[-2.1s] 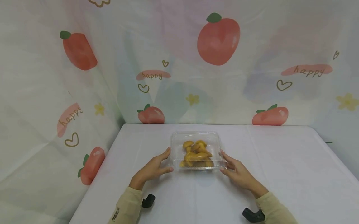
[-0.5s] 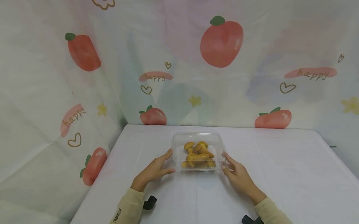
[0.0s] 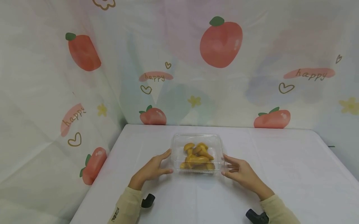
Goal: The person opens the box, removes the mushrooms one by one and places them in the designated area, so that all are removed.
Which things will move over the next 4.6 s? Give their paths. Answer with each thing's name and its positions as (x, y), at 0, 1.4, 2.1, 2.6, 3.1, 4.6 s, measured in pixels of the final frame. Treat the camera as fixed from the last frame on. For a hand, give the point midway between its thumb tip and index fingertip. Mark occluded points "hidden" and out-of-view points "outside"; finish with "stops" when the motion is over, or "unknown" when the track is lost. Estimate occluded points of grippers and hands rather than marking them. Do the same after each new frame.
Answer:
clear plastic clamshell box: (197, 155) (198, 161) stops
small yellow-brown mushroom: (202, 153) (205, 165) stops
large yellow mushroom: (199, 161) (199, 176) stops
left hand: (179, 160) (176, 160) (173, 152) (173, 145) (175, 140) (180, 137)
right hand: (228, 163) (232, 161) (233, 153) (232, 148) (230, 141) (226, 142)

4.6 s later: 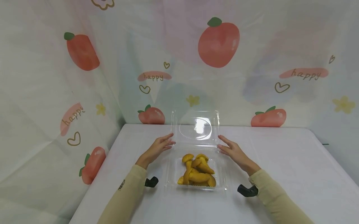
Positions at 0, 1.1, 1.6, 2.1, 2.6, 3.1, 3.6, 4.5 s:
left hand: (179, 136) (179, 138) (180, 137) (177, 138) (176, 143) (179, 150) (179, 156) (179, 159)
right hand: (224, 140) (225, 141) (226, 139) (231, 137) (230, 137) (223, 142) (221, 145) (214, 151)

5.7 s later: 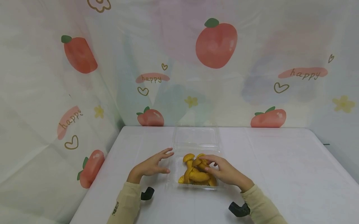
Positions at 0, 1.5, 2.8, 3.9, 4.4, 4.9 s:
small yellow-brown mushroom: (203, 166) (206, 162) (219, 147) (233, 144) (235, 148) (232, 154)
right hand: (208, 162) (213, 157) (225, 143) (236, 142) (238, 145) (235, 152)

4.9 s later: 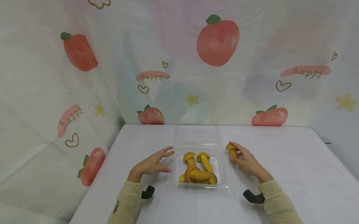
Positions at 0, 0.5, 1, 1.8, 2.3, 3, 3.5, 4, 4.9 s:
right hand: (236, 150) (233, 153) (234, 153) (239, 151) (240, 146) (230, 146) (222, 151) (210, 158) (199, 175)

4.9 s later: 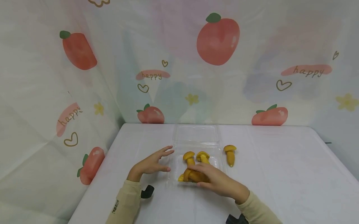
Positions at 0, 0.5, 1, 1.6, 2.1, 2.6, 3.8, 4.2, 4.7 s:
large yellow mushroom: (196, 175) (196, 175) (197, 171) (206, 161) (212, 155) (225, 150) (240, 147) (243, 149) (245, 153)
right hand: (198, 175) (197, 173) (200, 167) (208, 154) (215, 151) (228, 145) (245, 142) (247, 144) (249, 148)

